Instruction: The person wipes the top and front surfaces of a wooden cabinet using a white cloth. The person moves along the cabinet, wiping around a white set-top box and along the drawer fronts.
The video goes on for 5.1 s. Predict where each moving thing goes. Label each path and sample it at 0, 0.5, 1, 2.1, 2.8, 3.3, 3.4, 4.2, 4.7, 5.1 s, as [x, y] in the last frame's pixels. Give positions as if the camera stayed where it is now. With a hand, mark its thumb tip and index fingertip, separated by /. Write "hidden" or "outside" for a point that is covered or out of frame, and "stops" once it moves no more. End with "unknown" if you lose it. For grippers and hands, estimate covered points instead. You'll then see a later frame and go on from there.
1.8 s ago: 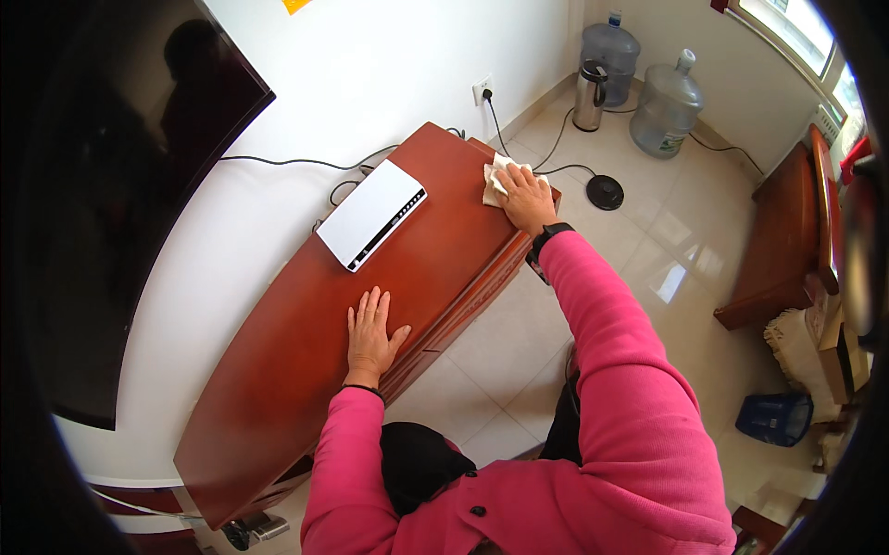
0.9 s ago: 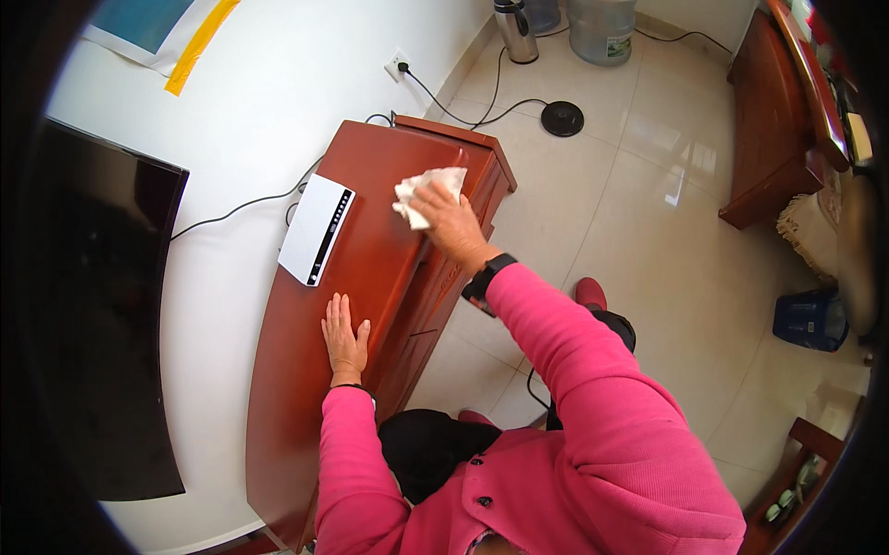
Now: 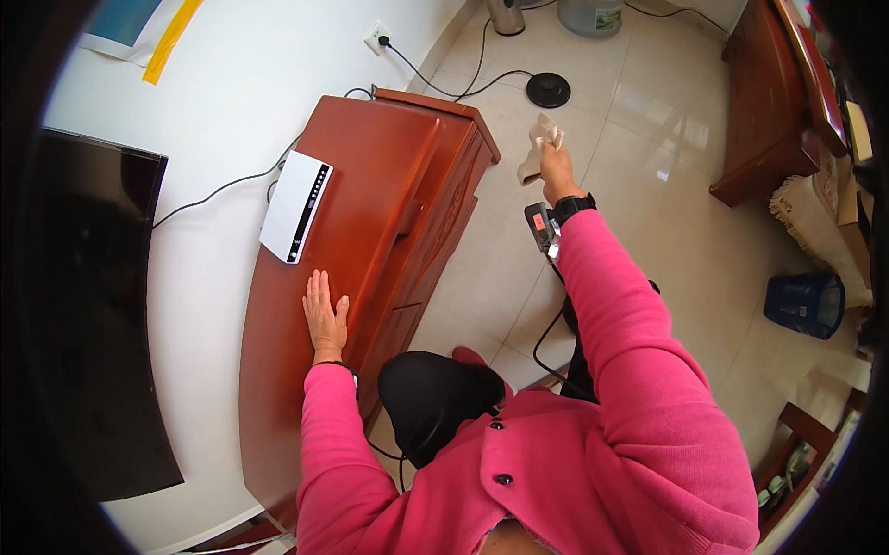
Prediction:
white cloth: [540, 146] [567, 140] [556, 143] [483, 163] [467, 203] [443, 269] [431, 286] [475, 168] [476, 176] [449, 252]
right hand: [545, 136]/[542, 136] [571, 136]/[569, 131] [557, 141]/[556, 136] [482, 162]/[481, 160] [465, 207]/[465, 204] [442, 261]/[440, 259] [429, 279]/[429, 279] [470, 164]/[471, 165] [472, 178]/[475, 173] [447, 251]/[446, 247]

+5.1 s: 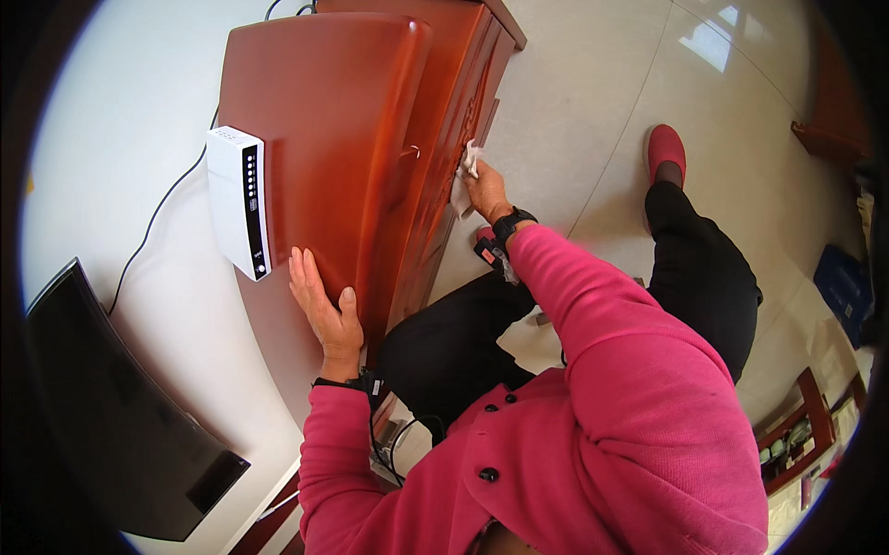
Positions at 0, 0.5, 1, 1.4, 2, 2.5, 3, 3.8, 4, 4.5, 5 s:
white cloth: [467, 175] [469, 194] [475, 92] [461, 145] [457, 202] [474, 44] [429, 213] [437, 207] stops
right hand: [463, 175]/[462, 168] [470, 183]/[478, 183] [473, 90]/[473, 81] [455, 151]/[456, 142] [454, 205]/[461, 208] [463, 67]/[469, 54] [423, 218]/[424, 203] [422, 207]/[420, 195] [424, 209]/[422, 197] [422, 214]/[424, 199] [427, 201]/[424, 198]

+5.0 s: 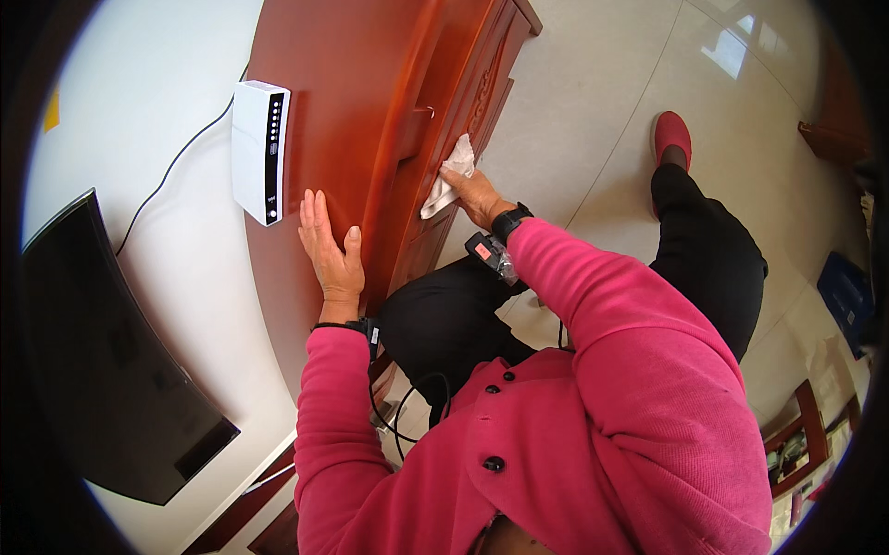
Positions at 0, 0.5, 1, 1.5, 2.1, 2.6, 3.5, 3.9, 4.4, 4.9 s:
white cloth: [450, 175] [441, 189] [473, 174] [456, 150] [479, 150] [426, 210] [527, 46] [502, 14] [452, 150] [538, 138]
right hand: [440, 168]/[437, 167] [427, 184]/[429, 184] [467, 169]/[470, 163] [447, 155]/[449, 142] [467, 156]/[474, 148] [423, 214]/[421, 217] [528, 48]/[531, 35] [482, 37]/[494, 5] [449, 162]/[452, 138] [537, 134]/[541, 135]

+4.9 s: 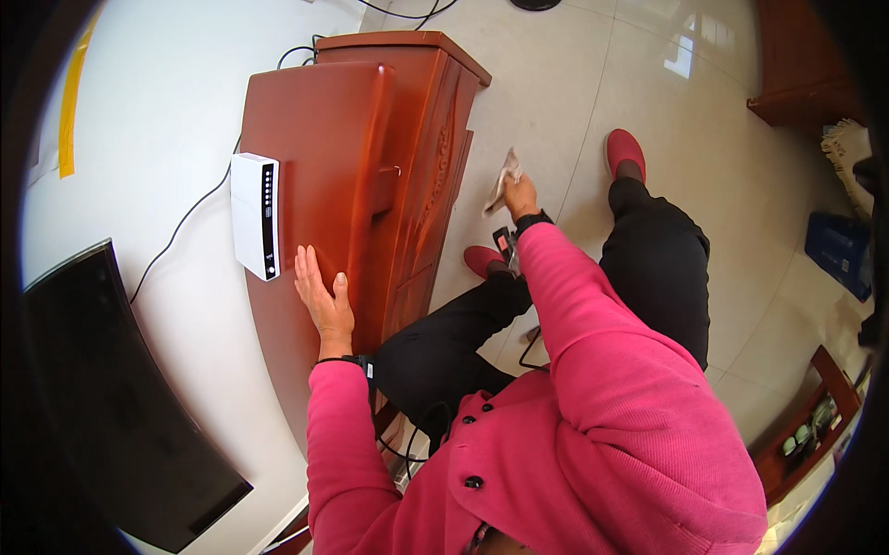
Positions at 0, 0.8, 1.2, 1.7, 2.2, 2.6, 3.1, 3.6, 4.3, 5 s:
white cloth: [504, 180] [482, 93] [428, 75] [425, 87] [412, 151] [411, 150] [414, 148] [426, 96] [394, 64] [371, 63]
right hand: [503, 176]/[507, 176] [480, 105]/[481, 98] [422, 101]/[416, 78] [417, 119]/[403, 99] [410, 184]/[394, 161] [409, 183]/[392, 163] [409, 180]/[392, 162] [418, 129]/[403, 111] [395, 89]/[382, 78] [370, 86]/[367, 83]

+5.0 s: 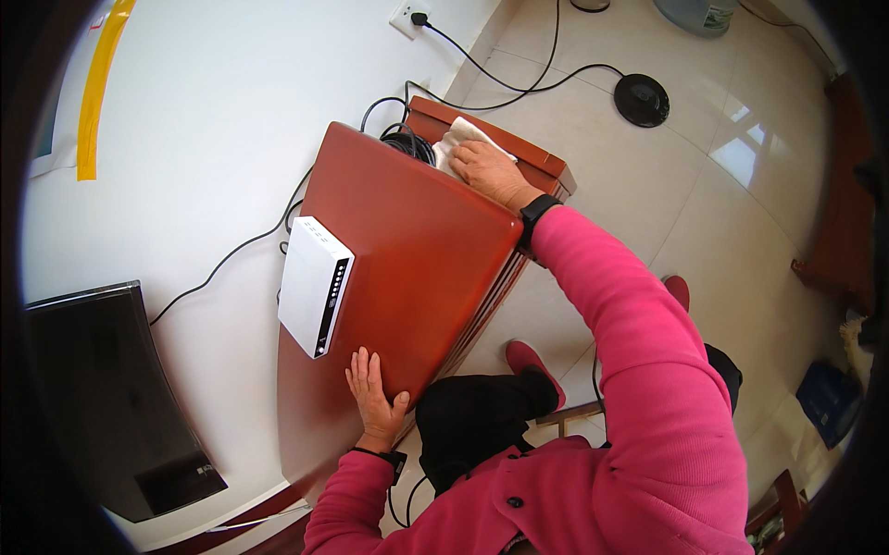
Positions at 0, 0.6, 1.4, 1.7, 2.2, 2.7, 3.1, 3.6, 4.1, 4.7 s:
white cloth: [467, 146] [420, 108] [501, 137] [545, 163] [575, 258] [551, 160] [560, 171] [563, 184] [545, 173] [588, 157]
left hand: [409, 390]/[373, 354] [415, 393]/[379, 358] [411, 387]/[377, 351] [404, 378]/[372, 343] [396, 372]/[366, 339] [394, 382]/[362, 345] [395, 388]/[362, 350] [395, 390]/[362, 352] [393, 384]/[362, 347] [394, 383]/[362, 345]
right hand: [460, 174]/[456, 166] [428, 118]/[417, 115] [496, 167]/[481, 154] [548, 196]/[527, 176] [582, 249]/[581, 241] [536, 171]/[554, 151] [553, 171]/[560, 166] [554, 184]/[554, 183] [520, 192]/[536, 168] [600, 165]/[591, 153]

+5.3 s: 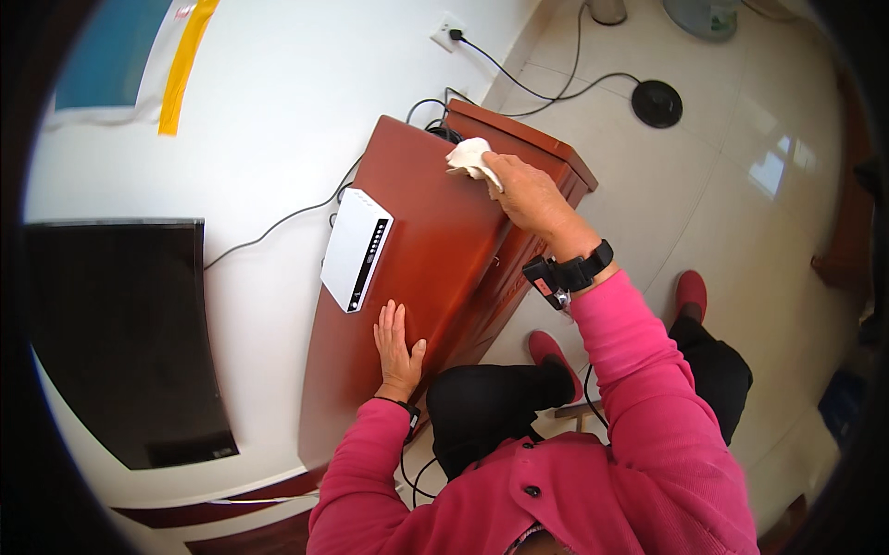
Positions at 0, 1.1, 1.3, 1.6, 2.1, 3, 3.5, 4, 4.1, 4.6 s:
white cloth: [472, 160] [393, 123] [391, 119] [415, 130] [486, 157] [461, 179] [451, 200] [424, 296] [433, 291] [430, 244]
left hand: [425, 340]/[400, 305] [447, 337]/[419, 304] [447, 337]/[418, 303] [443, 333]/[414, 300] [442, 321]/[414, 290] [434, 322]/[410, 293] [438, 318]/[406, 291] [443, 298]/[422, 272] [459, 297]/[431, 269] [460, 252]/[426, 223]
right hand: [494, 183]/[492, 171] [394, 138]/[396, 116] [398, 134]/[401, 117] [429, 147]/[428, 129] [496, 189]/[492, 159] [464, 222]/[455, 188] [451, 241]/[442, 208] [462, 324]/[442, 298] [517, 307]/[502, 278] [598, 279]/[594, 269]

